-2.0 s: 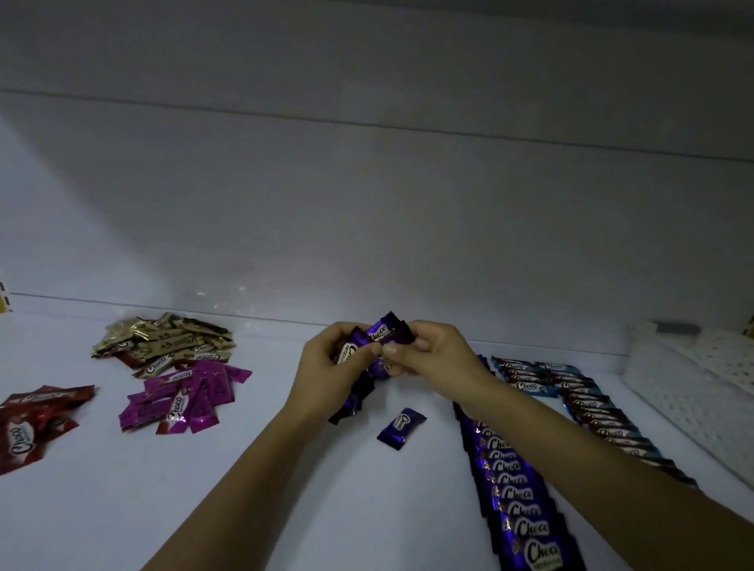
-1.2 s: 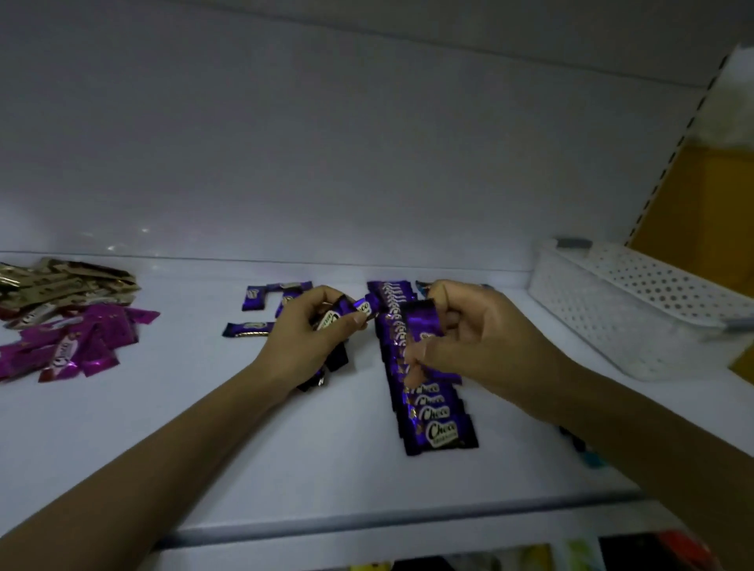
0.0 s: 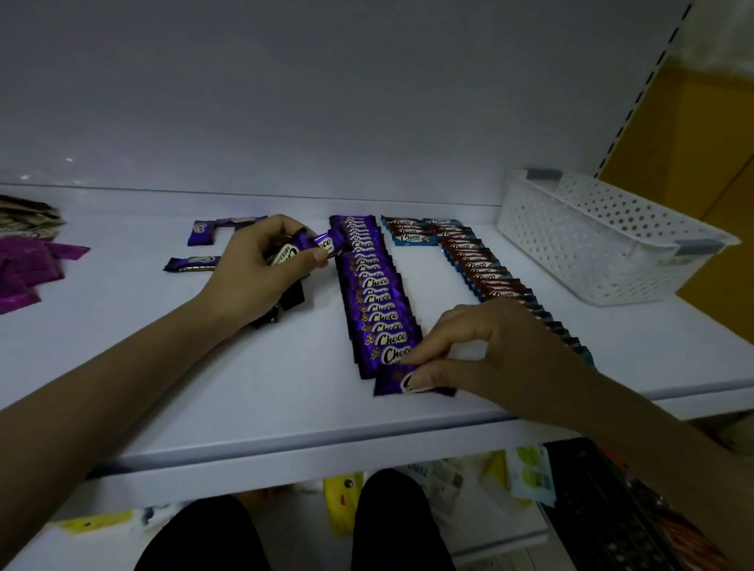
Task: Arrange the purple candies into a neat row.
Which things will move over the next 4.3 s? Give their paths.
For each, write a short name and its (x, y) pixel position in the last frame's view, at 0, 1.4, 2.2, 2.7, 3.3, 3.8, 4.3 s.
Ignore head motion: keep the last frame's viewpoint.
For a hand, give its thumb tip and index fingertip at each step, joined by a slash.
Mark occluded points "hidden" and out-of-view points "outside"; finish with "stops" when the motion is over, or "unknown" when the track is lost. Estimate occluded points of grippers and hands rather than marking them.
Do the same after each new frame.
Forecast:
purple Choco candy: (412, 380) (402, 366) (394, 361) stops
purple Choco candy: (326, 245) (355, 245) (364, 267) (402, 358) (399, 398) (403, 389) (403, 391)
left hand: (323, 251)/(318, 245) (351, 255)/(352, 236) (342, 269)/(349, 257) (340, 250)/(340, 236) stops
right hand: (402, 386)/(395, 361) (378, 385)/(383, 352) (372, 266)/(372, 250) (406, 356)/(403, 344) (402, 402)/(396, 387) (396, 392)/(395, 374) (393, 393)/(391, 377)

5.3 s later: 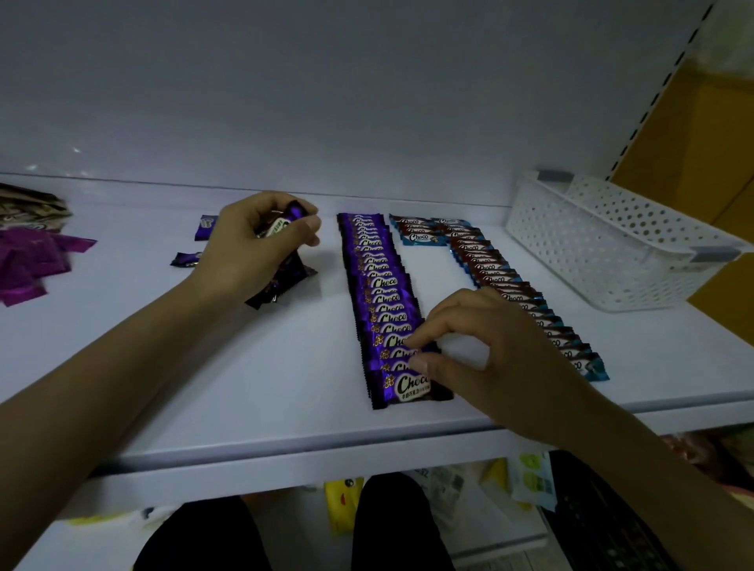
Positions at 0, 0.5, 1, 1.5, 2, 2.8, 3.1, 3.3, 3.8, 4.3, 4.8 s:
bunch of purple candies: (284, 247) (206, 239) (221, 231) (242, 249) (256, 262) (264, 241) (263, 236) (257, 240) (262, 248) (282, 271) (270, 245)
purple Choco candy: hidden (269, 222) (267, 226) (270, 192) (316, 146) (314, 212) (310, 212) hidden hidden hidden (306, 209)
purple Choco candy: hidden hidden hidden hidden hidden hidden hidden hidden (247, 201) (264, 218) (324, 193)
left hand: (314, 215)/(316, 211) (184, 181)/(198, 196) (215, 181)/(219, 178) (233, 164)/(269, 206) (268, 203)/(277, 218) (279, 212)/(284, 225) (279, 206)/(282, 224) (219, 170)/(266, 197) (272, 186)/(279, 193) (290, 240)/(276, 186) (276, 235)/(282, 206)
right hand: (402, 360)/(403, 345) (283, 275)/(274, 246) (270, 223)/(280, 224) (283, 181)/(279, 194) (319, 160)/(320, 161) (326, 201)/(320, 203) (322, 208)/(323, 218) (251, 172)/(268, 205) (264, 222)/(258, 214) (257, 226)/(261, 214) (323, 181)/(327, 173)

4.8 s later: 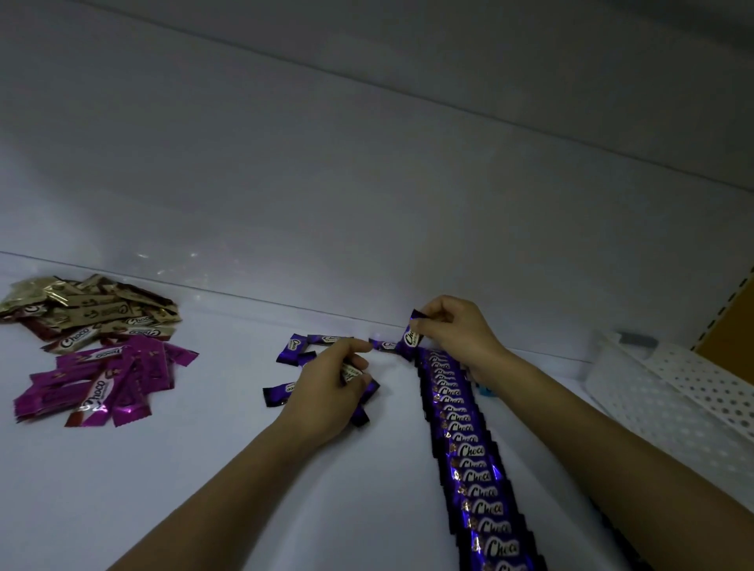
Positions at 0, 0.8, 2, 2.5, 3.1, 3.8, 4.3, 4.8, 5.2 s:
bunch of purple candies: (353, 383) (355, 380) (347, 391) (340, 376) (332, 358) (343, 355) (343, 359) (342, 361) (347, 372)
purple Choco candy: (412, 337) (392, 349) hidden (384, 343) stops
purple Choco candy: hidden hidden (379, 321) (404, 331) (387, 348) stops
purple Choco candy: hidden hidden hidden hidden hidden (345, 336) (360, 333) (376, 383) (385, 371)
purple Choco candy: (369, 390) (369, 390) (369, 390) (369, 390) (369, 390) (369, 390) (369, 390) (369, 390) (352, 383)
left hand: (361, 373)/(372, 346) (366, 369)/(372, 340) (368, 355)/(366, 346) (356, 337)/(360, 355) (349, 354)/(334, 295) (353, 348)/(351, 317) (333, 330)/(336, 312) (348, 348)/(336, 321) (367, 374)/(349, 346)
right hand: (411, 324)/(418, 318) (403, 342)/(394, 341) (383, 326)/(380, 324) (410, 329)/(405, 314) (393, 350)/(393, 344) (388, 351)/(390, 341) (362, 338)/(358, 331) (372, 382)/(374, 381) (384, 375)/(386, 361)

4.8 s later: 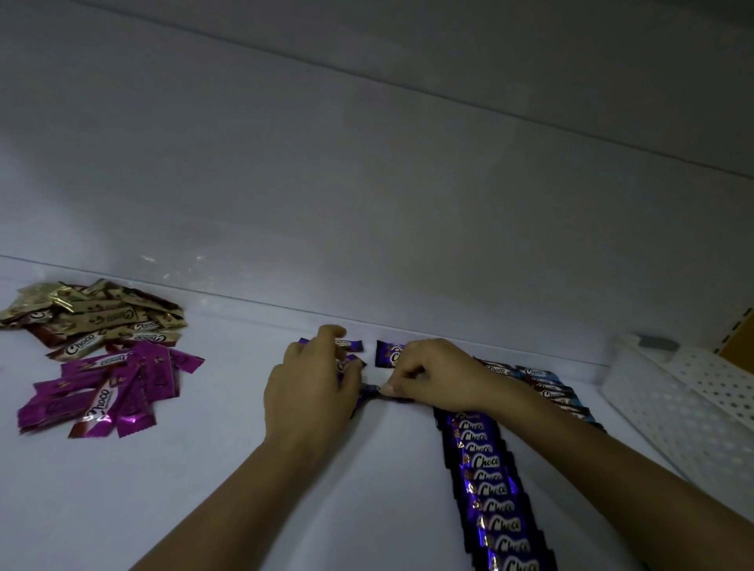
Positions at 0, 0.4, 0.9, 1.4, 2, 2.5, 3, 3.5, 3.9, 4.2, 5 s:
bunch of purple candies: (350, 367) (355, 379) (351, 377) (338, 371) (294, 372) (296, 366) (320, 311) (284, 337) (299, 355) (303, 345) (311, 355)
purple Choco candy: (386, 392) (395, 379) (397, 365) stops
purple Choco candy: hidden hidden hidden hidden hidden hidden hidden hidden hidden (308, 340) (315, 354)
purple Choco candy: (364, 394) (361, 394) (353, 388) (342, 396) hidden hidden hidden hidden hidden hidden hidden
purple Choco candy: (346, 345) (346, 345) (346, 345) (332, 341) hidden hidden hidden hidden hidden hidden hidden
left hand: (356, 355)/(343, 326) (376, 381)/(357, 351) (356, 375)/(344, 344) (298, 326)/(283, 289) (219, 332)/(210, 315) (238, 328)/(248, 316) (286, 300)/(335, 317) (278, 322)/(303, 319) (306, 308)/(336, 314) (306, 337)/(315, 337) (318, 334)/(329, 335)
right hand: (381, 389)/(383, 387) (394, 381)/(395, 367) (397, 365)/(398, 352) (337, 344)/(326, 331) (272, 386)/(275, 351) (273, 369)/(308, 367) (318, 256)/(320, 289) (268, 324)/(289, 343) (293, 294)/(293, 329) (363, 288)/(347, 299) (399, 365)/(403, 352)

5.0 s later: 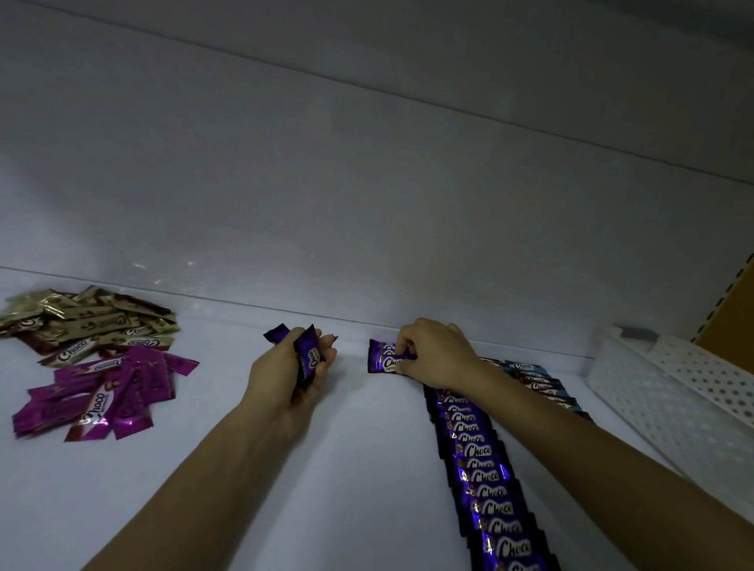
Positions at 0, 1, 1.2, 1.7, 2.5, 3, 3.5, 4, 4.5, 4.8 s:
bunch of purple candies: (305, 354) (284, 356) (293, 362) (310, 364) (312, 356) (313, 356) (289, 339) (289, 342) (318, 349) (321, 348)
purple Choco candy: (310, 353) (358, 387) (359, 403) (390, 380) (387, 366) hidden hidden hidden (385, 368) (385, 368)
purple Choco candy: hidden hidden hidden (328, 400) (338, 397) (340, 401) (330, 391) (335, 400) (399, 386) (390, 378)
left hand: (312, 333)/(323, 334) (282, 329)/(287, 331) (292, 327)/(301, 328) (320, 336)/(328, 343) (324, 335)/(330, 342) (325, 339)/(334, 341) (304, 328)/(309, 316) (300, 324)/(307, 313) (333, 334)/(324, 319) (339, 335)/(328, 321)
right hand: (392, 363)/(395, 350) (370, 373)/(377, 382) (372, 387)/(384, 374) (388, 374)/(387, 365) (374, 376)/(369, 350) (354, 372)/(350, 366) (351, 375)/(321, 378) (338, 388)/(342, 387) (401, 384)/(396, 376) (390, 373)/(386, 367)

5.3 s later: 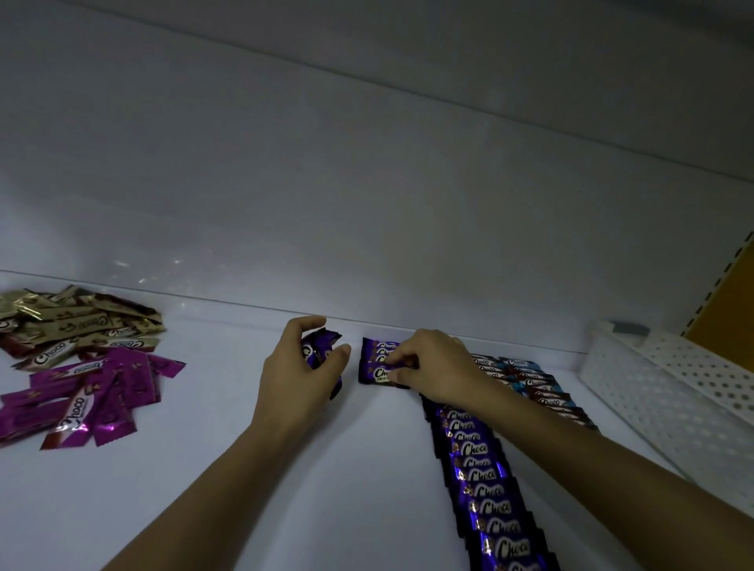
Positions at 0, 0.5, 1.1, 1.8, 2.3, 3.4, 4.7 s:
bunch of purple candies: (319, 351) (319, 350) (318, 351) (319, 350) (320, 350) (320, 353) (356, 349)
left hand: (342, 341)/(326, 318) (342, 343)/(326, 320) (342, 345)/(325, 321) (342, 343)/(325, 320) (345, 345)/(327, 321) (346, 351)/(329, 324) (377, 368)/(380, 353)

